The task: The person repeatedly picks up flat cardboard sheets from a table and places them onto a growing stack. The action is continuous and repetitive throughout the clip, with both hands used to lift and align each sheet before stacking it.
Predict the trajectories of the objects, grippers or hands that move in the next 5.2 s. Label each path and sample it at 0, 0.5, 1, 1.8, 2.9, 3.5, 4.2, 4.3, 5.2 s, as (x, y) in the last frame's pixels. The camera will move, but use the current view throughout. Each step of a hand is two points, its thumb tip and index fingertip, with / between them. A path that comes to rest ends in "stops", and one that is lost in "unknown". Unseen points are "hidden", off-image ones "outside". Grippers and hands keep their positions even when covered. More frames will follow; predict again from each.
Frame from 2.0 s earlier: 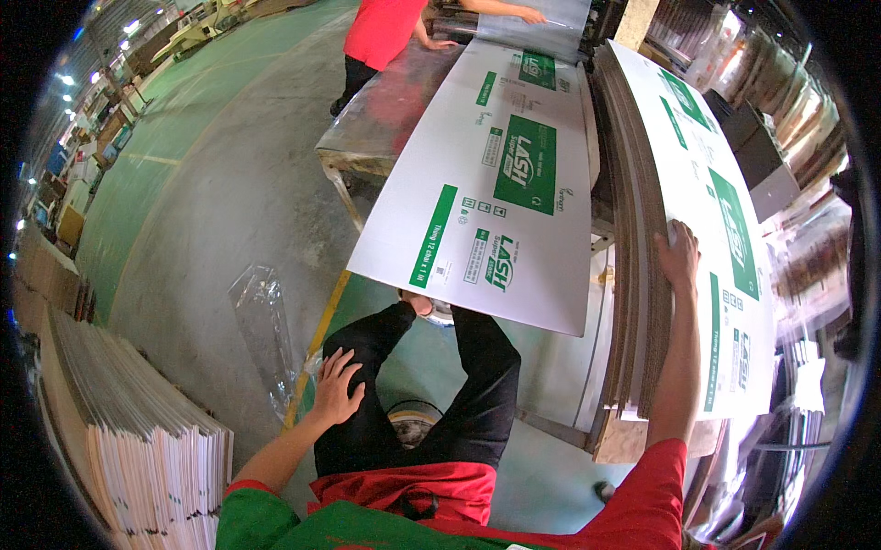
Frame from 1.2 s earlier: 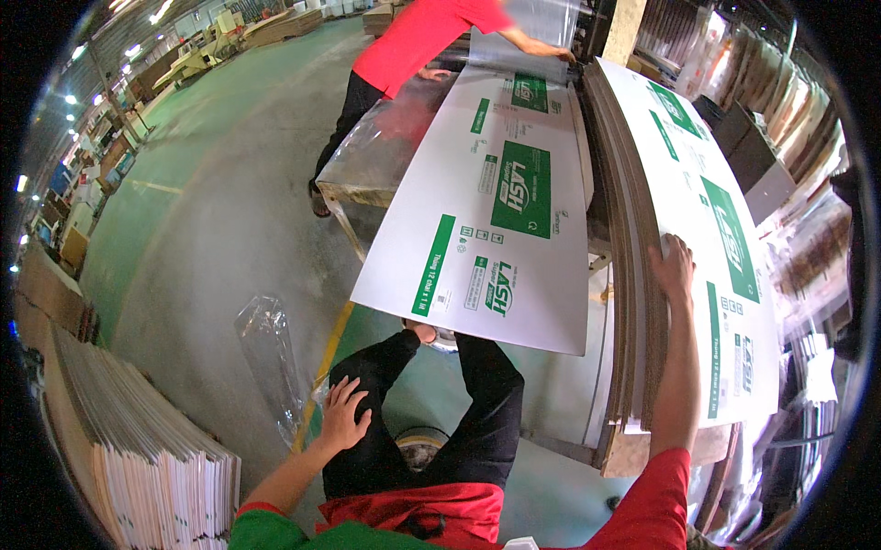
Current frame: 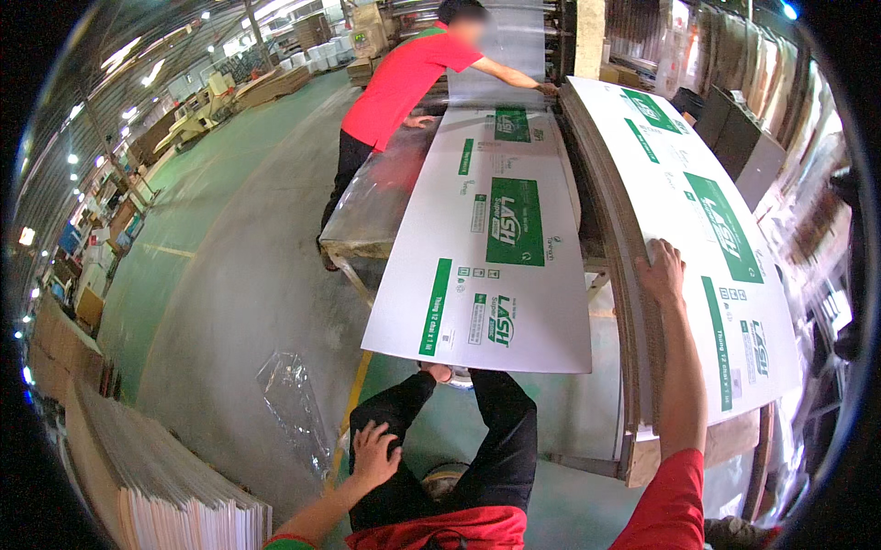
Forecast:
left hand: (399, 451)/(393, 436) outside outside outside (381, 417)/(360, 401) (377, 418)/(356, 403) unknown

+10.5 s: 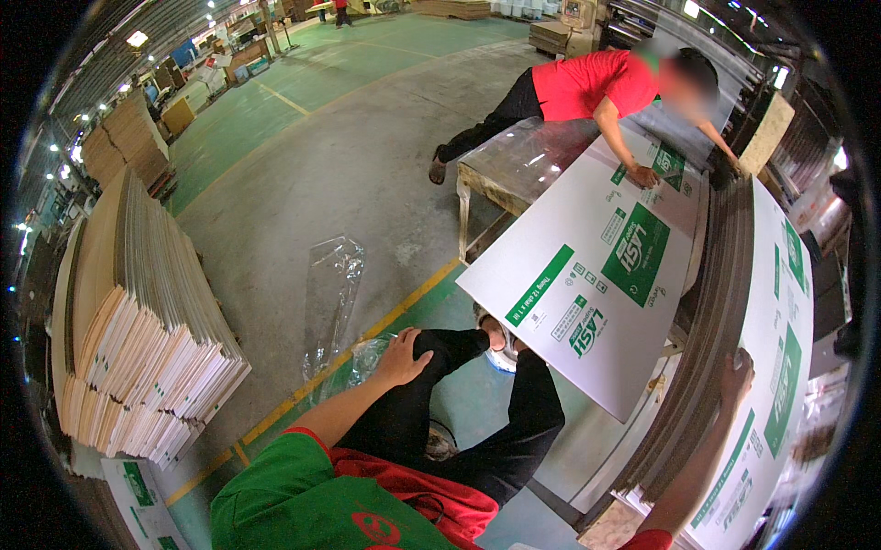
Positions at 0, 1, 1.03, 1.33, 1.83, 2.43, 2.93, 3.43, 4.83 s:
white cardboard sheet with green print: (774, 351) (774, 351) (774, 351) (774, 351) (774, 351) (774, 351) (774, 351) (774, 351) (733, 479)
left hand: (430, 353)/(416, 329) (423, 352)/(411, 327) (423, 352)/(411, 327) (426, 353)/(413, 329) (429, 353)/(415, 329) (424, 352)/(413, 327) (426, 352)/(413, 328) (464, 371)/(462, 340) (642, 415)/(633, 413)

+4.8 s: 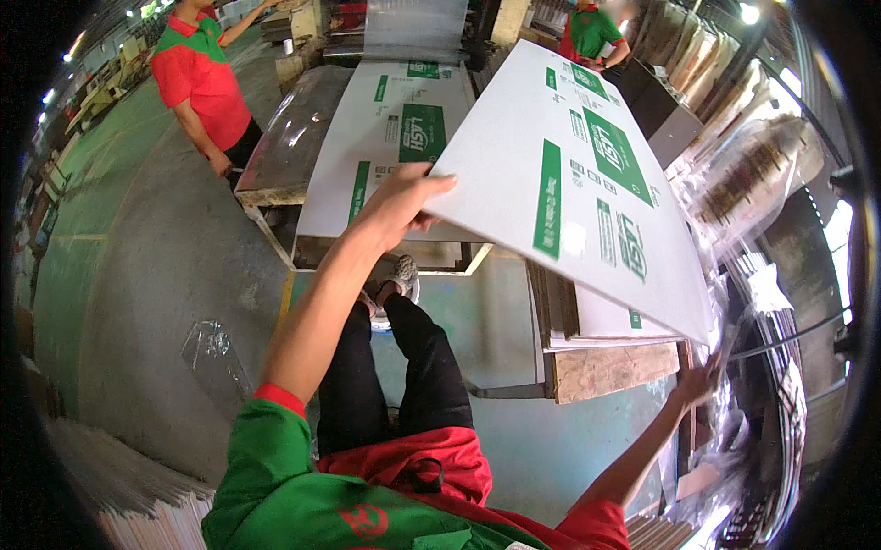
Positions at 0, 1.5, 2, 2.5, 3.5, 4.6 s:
white cardboard sheet with green print: (578, 172) (379, 235) (380, 229) (378, 217) (405, 147) (391, 49)
white cardboard sheet with green print: (613, 319) (613, 319) (613, 319) (613, 319) (613, 319) (518, 145)
left hand: (454, 181)/(453, 192) (262, 405)/(265, 403) (263, 401)/(248, 374) (257, 400)/(246, 374) (302, 218)/(298, 212) (382, 179)/(388, 188)
right hand: (716, 355)/(714, 350) (523, 387)/(530, 371) (529, 394)/(536, 379) (532, 410)/(538, 394) (486, 235)/(497, 233) (644, 296)/(664, 300)

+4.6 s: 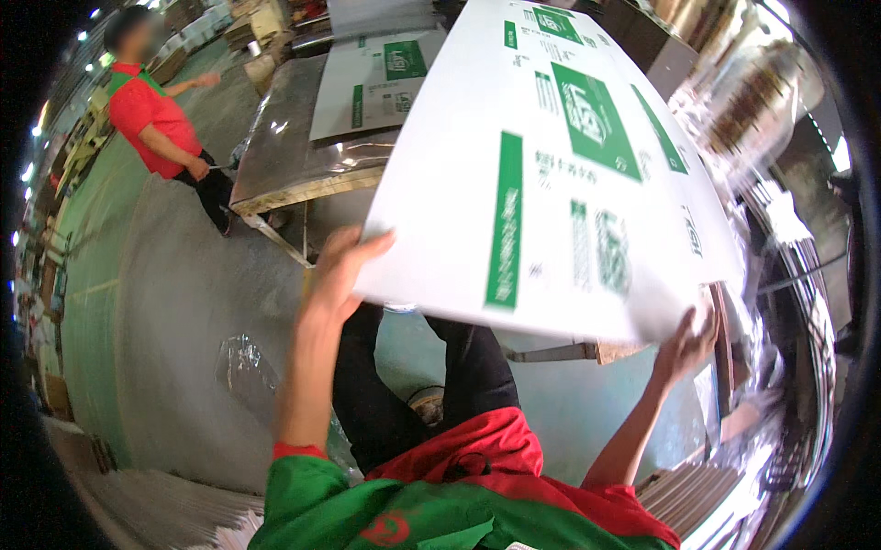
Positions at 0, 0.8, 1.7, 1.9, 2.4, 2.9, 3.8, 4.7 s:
white cardboard sheet with green print: (551, 158) (374, 239) (367, 151) (368, 123) (395, 101) (305, 46) stops
white cardboard sheet with green print: (674, 158) (674, 158) (674, 158) (674, 158) (674, 158) (674, 158) (431, 158) (348, 169)
left hand: (390, 236)/(399, 236) (292, 431)/(281, 410) (290, 320)/(279, 301) (293, 282)/(282, 267) (299, 207)/(298, 205) (401, 227)/(407, 230) (267, 356)/(272, 341) (274, 365)/(264, 344)
right hand: (693, 305)/(711, 303) (553, 374)/(559, 352) (539, 302)/(533, 314) (525, 263)/(522, 274) (483, 203)/(502, 193) (592, 249)/(606, 215) (620, 326)/(634, 321) (537, 333)/(544, 315)

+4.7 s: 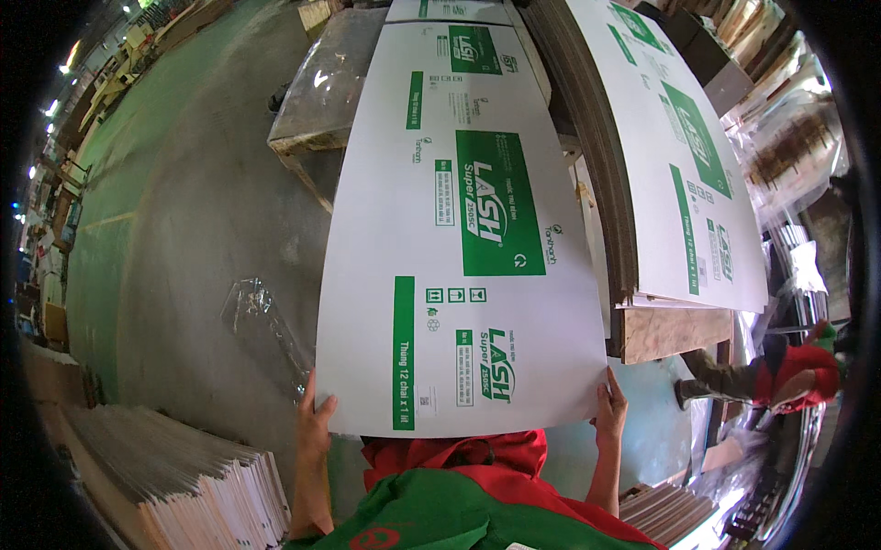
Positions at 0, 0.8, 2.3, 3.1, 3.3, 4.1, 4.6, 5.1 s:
white cardboard sheet with green print: (465, 206) (468, 235) (467, 159) (467, 159) (467, 159) hidden hidden hidden
white cardboard sheet with green print: (670, 144) (670, 144) outside (483, 515) (485, 517) (478, 275) (461, 156) (509, 175)
left hand: (335, 400)/(318, 368) (341, 383)/(321, 357) outside/(391, 544) (373, 534)/(357, 508) (377, 539)/(353, 511) (352, 389)/(337, 365) (329, 258)/(330, 255) (632, 394)/(633, 382)
right hand: (600, 387)/(607, 368) (594, 353)/(599, 338) (649, 522)/(656, 513) (586, 493)/(595, 475) (588, 494)/(596, 475) (589, 365)/(594, 350) (651, 413)/(691, 386) (653, 412)/(672, 393)

